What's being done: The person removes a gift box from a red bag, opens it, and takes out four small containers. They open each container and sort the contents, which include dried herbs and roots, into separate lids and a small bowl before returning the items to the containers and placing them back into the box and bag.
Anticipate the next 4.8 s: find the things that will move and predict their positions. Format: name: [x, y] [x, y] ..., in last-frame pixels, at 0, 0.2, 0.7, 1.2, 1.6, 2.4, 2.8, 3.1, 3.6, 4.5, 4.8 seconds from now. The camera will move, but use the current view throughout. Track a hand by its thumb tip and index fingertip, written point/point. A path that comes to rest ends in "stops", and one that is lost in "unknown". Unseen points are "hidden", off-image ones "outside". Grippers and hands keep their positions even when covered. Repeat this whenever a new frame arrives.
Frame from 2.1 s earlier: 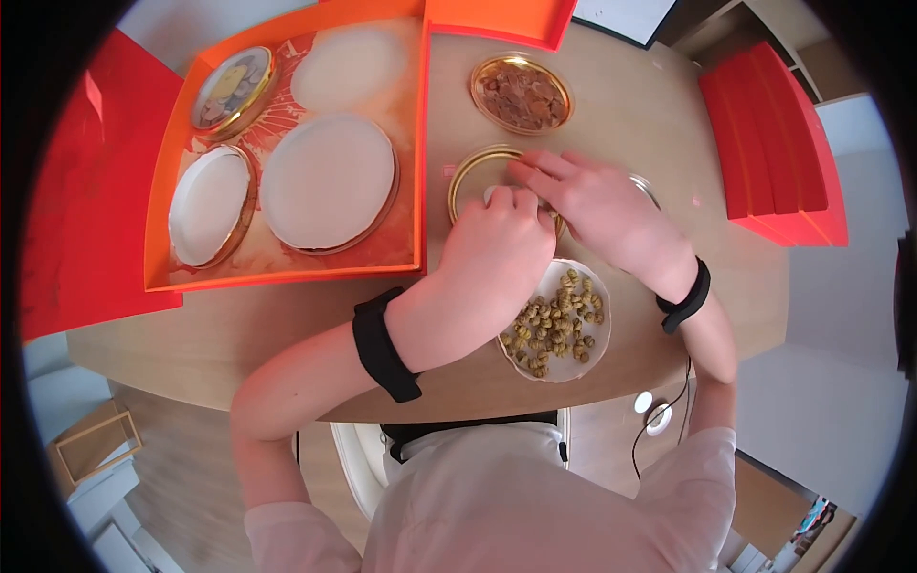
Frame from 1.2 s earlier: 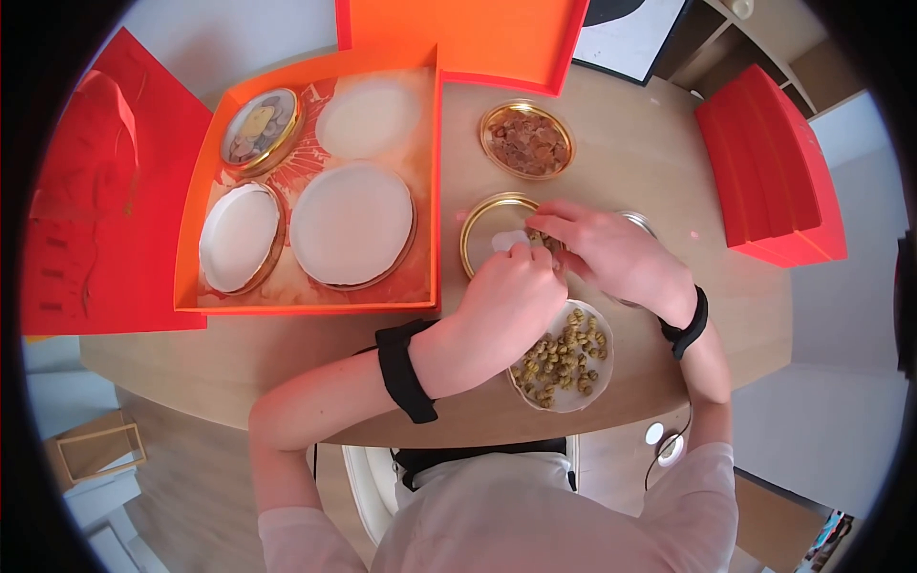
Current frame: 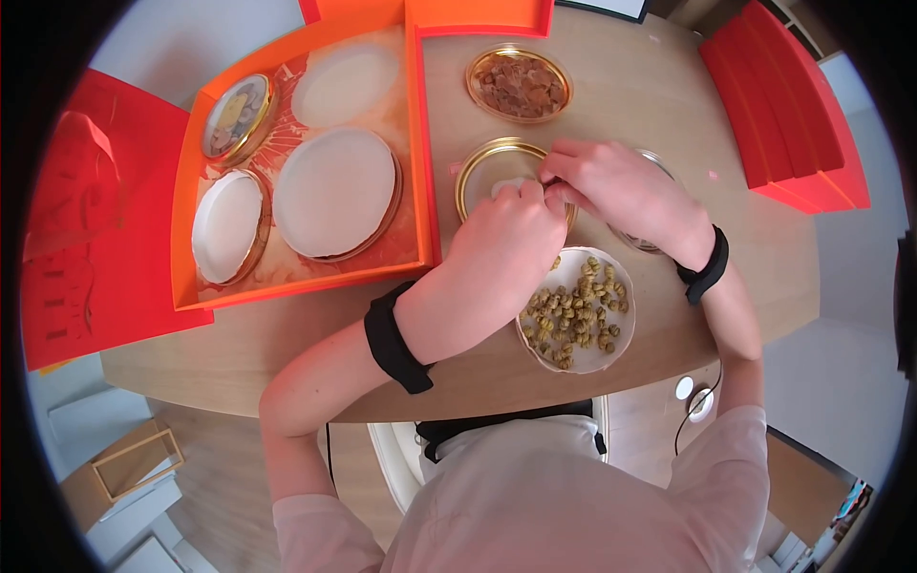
left hand: [525, 234]/[531, 214] [519, 242]/[531, 222] [521, 240]/[534, 219] [570, 321]/[581, 309] [499, 257]/[508, 239] [508, 242]/[516, 226] [507, 243]/[511, 227] [525, 248]/[533, 226] [510, 258]/[511, 243] [509, 238]/[504, 234] [510, 242]/[505, 236]
right hand: [562, 194]/[561, 182] [562, 190]/[558, 179] [572, 190]/[554, 175] [562, 188]/[557, 181] [567, 182]/[558, 171] [554, 211]/[545, 190] [541, 207]/[541, 200] [554, 202]/[547, 195] [594, 233]/[589, 220] [541, 224]/[544, 213] [539, 229]/[542, 213]

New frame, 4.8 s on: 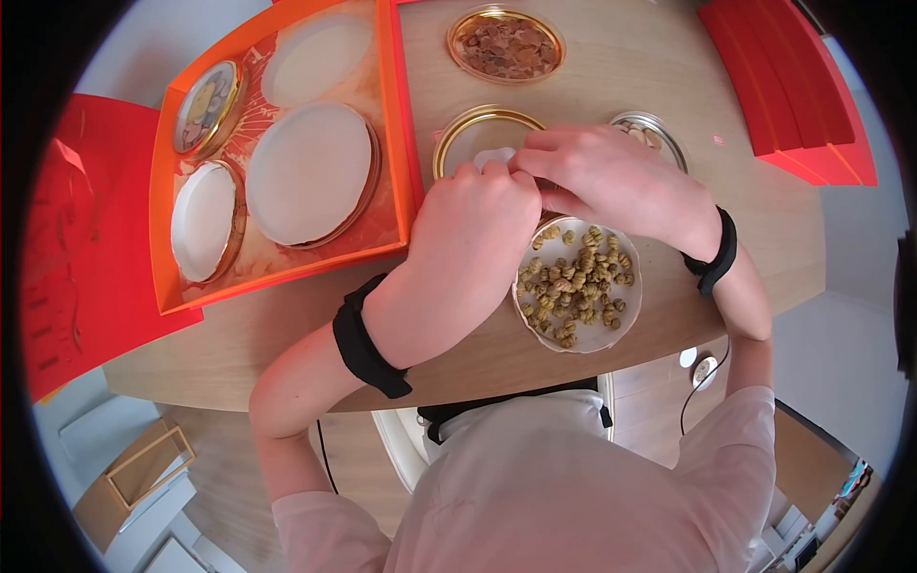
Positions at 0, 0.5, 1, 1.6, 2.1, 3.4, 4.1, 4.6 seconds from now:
gold-rimmed clear lid with label: [497, 166] [497, 166] [497, 166] [497, 166] [497, 166] [497, 166] [557, 177] [581, 271]
left hand: [503, 213]/[497, 206] [567, 304]/[589, 285] [498, 222]/[496, 213] [514, 204]/[502, 185] [510, 201]/[504, 183] [577, 286]/[594, 232] [514, 233]/[524, 176] [567, 338]/[585, 300]
right hand: [535, 197]/[537, 180] [544, 194]/[548, 179] [544, 190]/[550, 174] [547, 182]/[553, 169] [570, 177]/[557, 161] [547, 133]/[557, 118] [625, 190]/[610, 121] [604, 333]/[555, 205]

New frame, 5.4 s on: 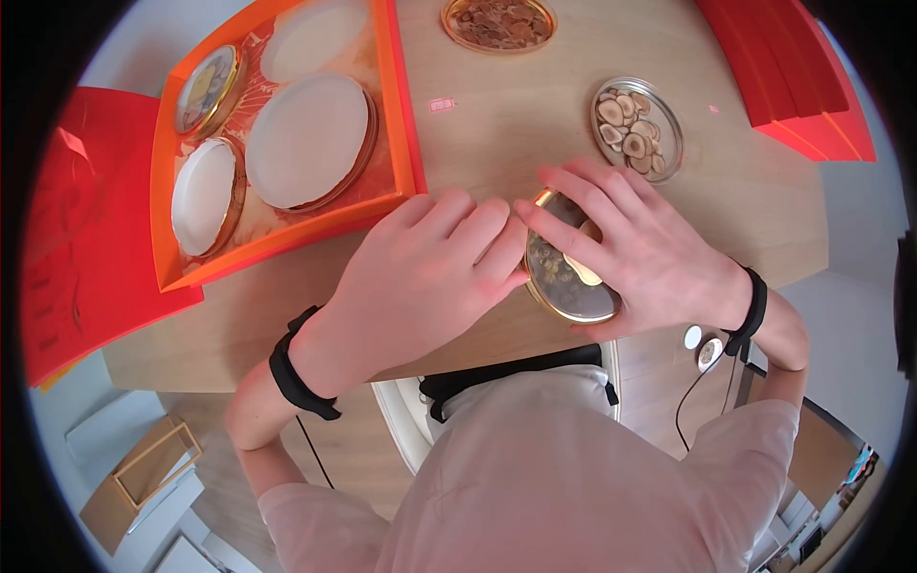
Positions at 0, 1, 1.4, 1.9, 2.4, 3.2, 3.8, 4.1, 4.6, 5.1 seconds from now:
gold-rimmed clear lid with label: [576, 258] [543, 209] [548, 211] [543, 197] [551, 193] [551, 193] [547, 194] [544, 193] [544, 192] [536, 197]
round paper-lined container of flower buds: [573, 266] [543, 218] [548, 221] [544, 211] [553, 206] [553, 209] [551, 211] [547, 210] [545, 207] [535, 210]
left hand: [500, 275]/[502, 229] [503, 249]/[498, 187] [499, 271]/[503, 183] [516, 257]/[540, 148] [521, 248]/[533, 183] [515, 252]/[522, 180] [519, 255]/[520, 174] [520, 257]/[516, 178] [515, 260]/[512, 174] [492, 267]/[483, 220]
right hand: [589, 310]/[527, 210] [557, 262]/[506, 155] [566, 266]/[510, 158] [568, 264]/[505, 109] [586, 243]/[512, 113] [574, 240]/[500, 112] [570, 244]/[502, 115] [564, 248]/[505, 117] [556, 252]/[503, 115] [539, 253]/[477, 138]

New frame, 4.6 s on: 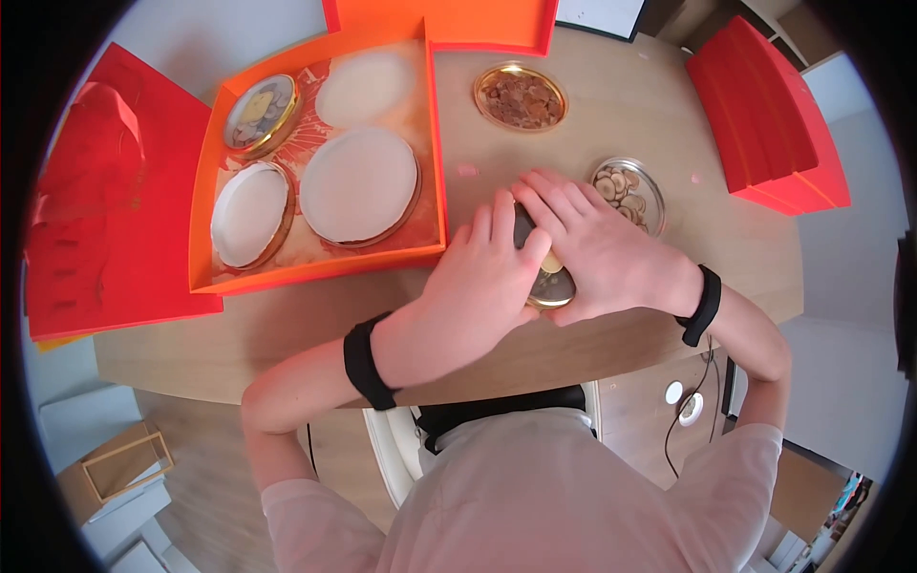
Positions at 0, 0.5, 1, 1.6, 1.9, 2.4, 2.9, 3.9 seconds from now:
gold-rimmed clear lid with label: [545, 254] [534, 257] [531, 256] [532, 255] [532, 256] [535, 260] [527, 261] [354, 19]
round paper-lined container of flower buds: [546, 266] [536, 268] [535, 269] [535, 267] [535, 266] [537, 273] [530, 279] [328, 53]
left hand: [520, 308]/[525, 239] [502, 313]/[499, 274] [498, 304]/[494, 272] [499, 309]/[498, 277] [497, 311]/[493, 279] [518, 314]/[506, 244] [515, 312]/[506, 245] [486, 334]/[494, 305]
right hand: [553, 303]/[522, 189] [540, 304]/[501, 207] [538, 303]/[489, 220] [548, 303]/[489, 222] [529, 315]/[485, 219] [524, 313]/[500, 201] [531, 307]/[497, 209] [313, 106]/outside

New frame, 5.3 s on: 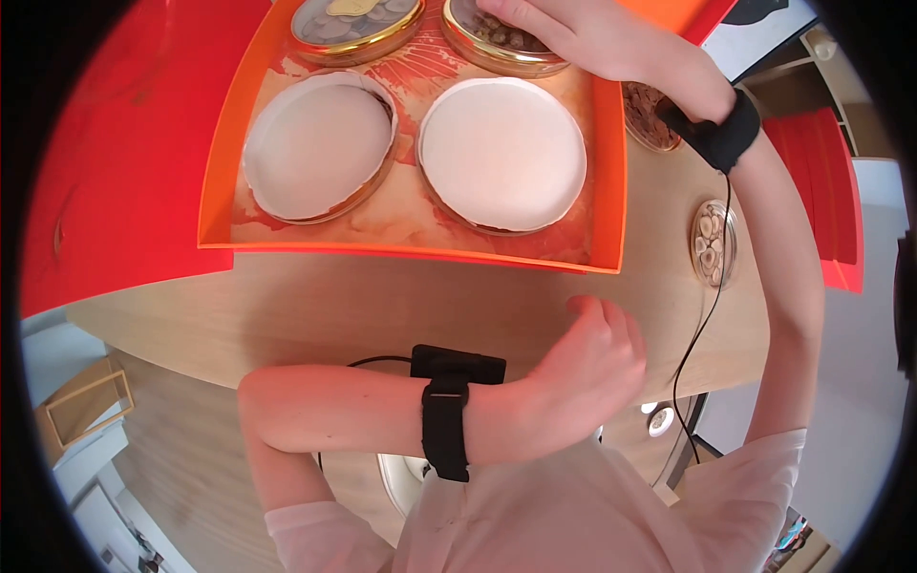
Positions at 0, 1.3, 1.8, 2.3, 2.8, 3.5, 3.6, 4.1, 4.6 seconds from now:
round container with white paper liner: [319, 148] [319, 148] [322, 137] [328, 137] [328, 128] [675, 352] [668, 329] [661, 320] [661, 320]
gold lid holding brown slices: [649, 115] [646, 105] [641, 110] [634, 141] [631, 140] [631, 140] [631, 141] [644, 176] [653, 182]
silver lid holding pale round slices: [714, 244] [714, 244] [714, 244] [714, 244] [718, 225] [727, 182] stops
left hand: [573, 364]/[580, 351] [528, 260]/[518, 116] [374, 208]/[311, 62] [362, 191]/[326, 43] [353, 180]/[336, 43] [651, 395]/[714, 317] [651, 372]/[704, 292] [659, 263]/[672, 229] [629, 226]/[637, 211]
right hand: [496, 5]/outside [646, 132]/[672, 65] [639, 159]/[666, 71] [653, 236]/[671, 114] [706, 267]/[724, 173] [683, 144]/[681, 120] [675, 152]/[671, 129] [684, 189]/[676, 160] [699, 199]/[688, 173]

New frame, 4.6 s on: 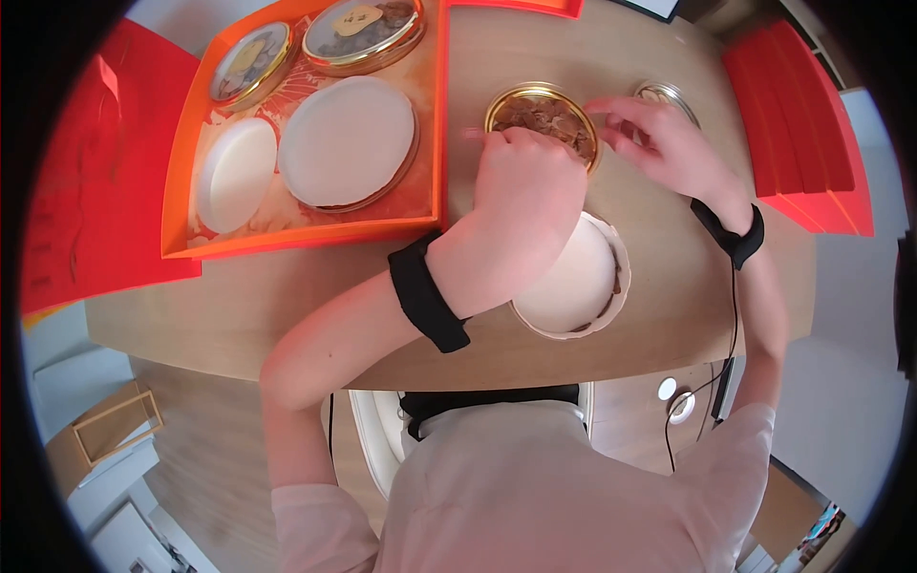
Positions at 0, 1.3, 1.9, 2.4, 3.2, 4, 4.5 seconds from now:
left hand: [525, 182]/[529, 163] [553, 221]/[570, 209] [511, 206]/[519, 194] [525, 224]/[524, 209] [528, 221]/[532, 174] [532, 199]/[538, 168] [544, 266]/[550, 254]
right hand: [610, 135]/[591, 111] [572, 156]/[568, 147] [587, 195]/[589, 191] [584, 154]/[586, 121] [567, 149]/[565, 126] [581, 140]/[578, 135] [592, 143]/[596, 134]

